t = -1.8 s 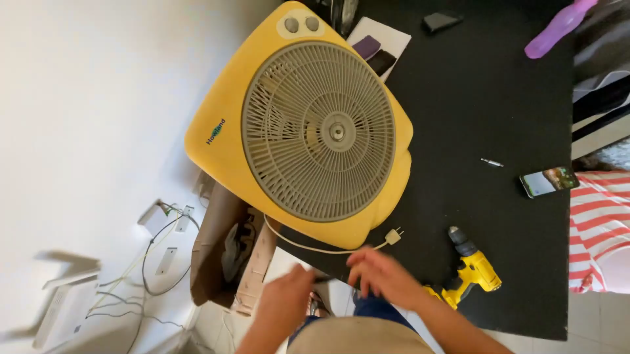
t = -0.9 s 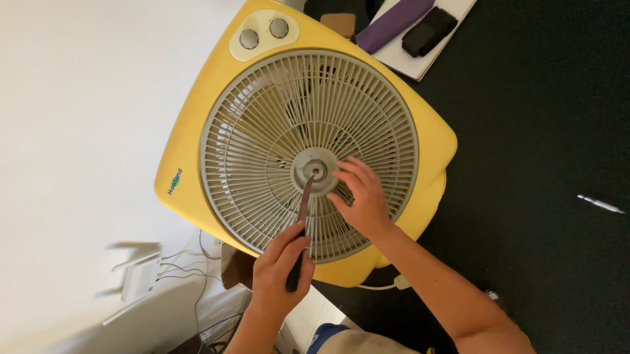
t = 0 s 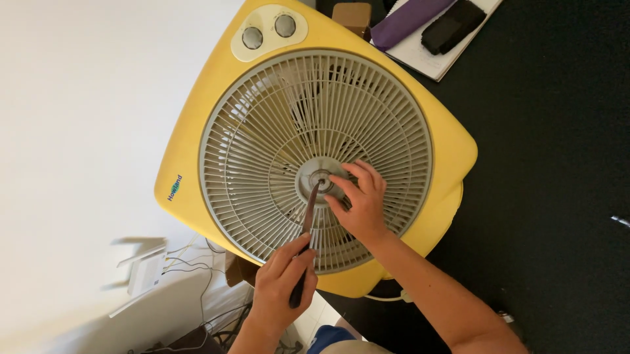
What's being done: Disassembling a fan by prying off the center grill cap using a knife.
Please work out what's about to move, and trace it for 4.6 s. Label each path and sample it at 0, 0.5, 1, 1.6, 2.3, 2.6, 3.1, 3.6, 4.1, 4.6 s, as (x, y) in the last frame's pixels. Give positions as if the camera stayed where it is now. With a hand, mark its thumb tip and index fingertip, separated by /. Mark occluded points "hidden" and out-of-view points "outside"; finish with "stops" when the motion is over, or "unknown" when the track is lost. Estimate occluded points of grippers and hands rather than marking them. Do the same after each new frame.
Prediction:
black-handled knife: (304, 241) (303, 239) (309, 233) (310, 233) (316, 224) (316, 221) (314, 224) (296, 219) (309, 228) (286, 214)
left hand: (312, 265)/(316, 255) (310, 262)/(315, 254) (320, 252)/(321, 243) (322, 252)/(322, 243) (328, 241)/(329, 232) (326, 236)/(328, 231) (318, 246)/(331, 237) (298, 237)/(302, 230) (277, 271)/(310, 252) (285, 229)/(287, 226)

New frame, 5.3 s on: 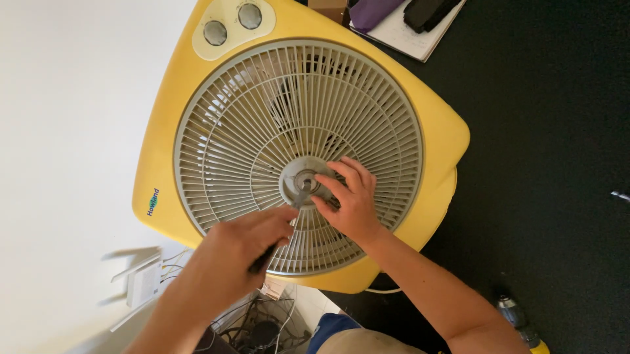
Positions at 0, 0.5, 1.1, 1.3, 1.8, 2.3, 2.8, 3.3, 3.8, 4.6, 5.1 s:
black-handled knife: (283, 226) (277, 222) (276, 223) (289, 231) (298, 232) (294, 237) (288, 238) (282, 244) (275, 249) (253, 223) (241, 231)
left hand: (276, 243)/(285, 241) (276, 246)/(282, 239) (279, 239)/(278, 236) (286, 257)/(297, 251) (300, 263)/(302, 262) (295, 267)/(296, 267) (291, 263)/(290, 269) (265, 274)/(291, 241) (296, 206)/(304, 222) (276, 206)/(272, 203) (273, 218)/(258, 224)
right hand: (311, 195)/(316, 178) (312, 194)/(317, 177) (312, 193)/(317, 178) (312, 193)/(316, 177) (312, 193)/(316, 178) (307, 190)/(306, 176) (307, 182)/(303, 179) (305, 181)/(301, 180) (307, 180)/(302, 180) (304, 181)/(303, 179) (305, 181)/(308, 177)

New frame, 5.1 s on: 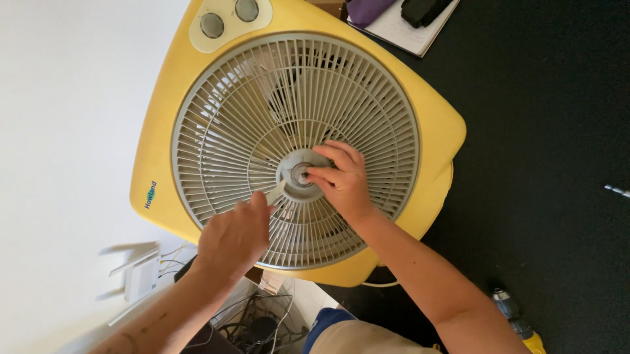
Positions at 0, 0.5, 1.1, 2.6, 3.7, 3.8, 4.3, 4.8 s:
black-handled knife: (241, 222) (231, 249) (274, 281) (495, 262) (480, 267) stops
left hand: (273, 210)/(257, 217) (242, 241)/(233, 252) (273, 295)/(267, 294) (479, 278)/(467, 271) (234, 219)/(203, 201) (227, 207)/(180, 186) (225, 187)/(187, 165) (228, 207)/(206, 184)
right hand: (305, 174)/(308, 170) (322, 181)/(324, 169) (339, 186)/(345, 189) (483, 255)/(491, 245) (318, 197)/(342, 175) (319, 193)/(358, 171) (294, 215)/(339, 178) (295, 251)/(298, 204)

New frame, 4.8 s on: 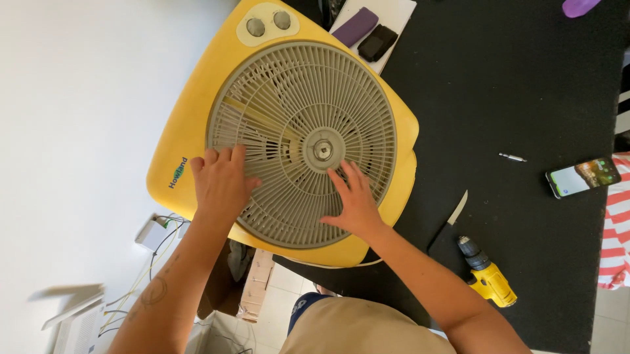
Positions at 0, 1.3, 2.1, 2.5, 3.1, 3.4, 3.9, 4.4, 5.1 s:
left hand: (256, 184)/(240, 159) (243, 117)/(215, 112) (280, 151)/(274, 135) (276, 163)/(269, 137) (273, 162)/(265, 135) (272, 183)/(272, 136) (277, 171)/(273, 135) (281, 171)/(272, 138) (268, 171)/(248, 148)
right hand: (321, 219)/(328, 169) (323, 147)/(326, 151) (331, 148)/(335, 146) (368, 171)/(393, 167) (408, 161)/(399, 169) (409, 171)/(396, 169) (400, 179)/(395, 169) (375, 162)/(395, 169) (320, 189)/(336, 158)

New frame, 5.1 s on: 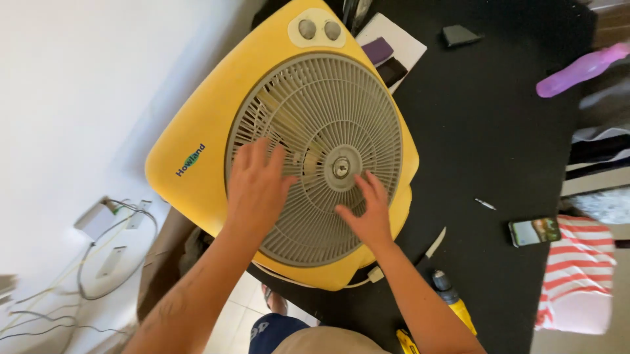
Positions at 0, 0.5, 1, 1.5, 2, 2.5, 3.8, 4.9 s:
left hand: (293, 178)/(280, 150) (271, 224)/(238, 193) (266, 215)/(235, 184) (262, 212)/(236, 187) (266, 214)/(237, 188) (265, 214)/(240, 188) (265, 217)/(243, 192) (265, 217)/(247, 196)
right hand: (335, 206)/(355, 176) (330, 217)/(344, 180) (338, 198)/(351, 168) (333, 185)/(342, 159) (336, 175)/(345, 158) (338, 176)/(343, 157) (346, 168)/(344, 157) (338, 178)/(346, 158)

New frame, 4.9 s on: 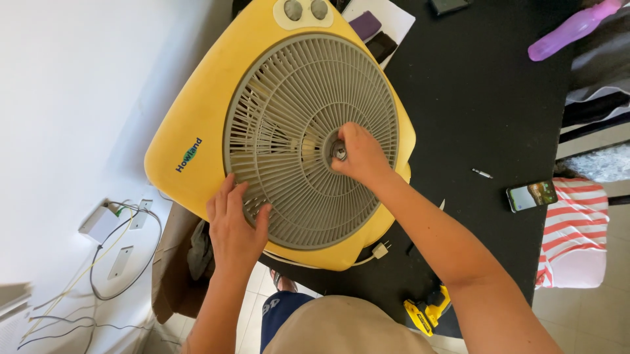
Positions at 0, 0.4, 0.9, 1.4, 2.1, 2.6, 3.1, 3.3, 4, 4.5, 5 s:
round gray grill cap: (340, 152) (339, 150) (354, 144) (395, 223) (474, 222) (457, 219) (464, 221) (464, 219) (470, 221) stops
left hand: (267, 205)/(246, 186) (311, 184)/(306, 165) (337, 136)/(336, 134) (297, 228)/(293, 224) (338, 257)/(335, 252) (337, 263)/(333, 258) (331, 266)/(327, 260) (337, 268)/(333, 261) (284, 236)/(267, 222) (269, 232)/(246, 208) (265, 228)/(250, 212)
right hand: (335, 160)/(342, 139) (348, 146)/(346, 138) (361, 140)/(359, 134) (399, 227)/(400, 224) (476, 225)/(477, 223) (454, 214)/(454, 211) (462, 219)/(463, 220) (460, 221)/(462, 222) (386, 179)/(397, 166) (381, 161)/(393, 165) (336, 186)/(339, 170)

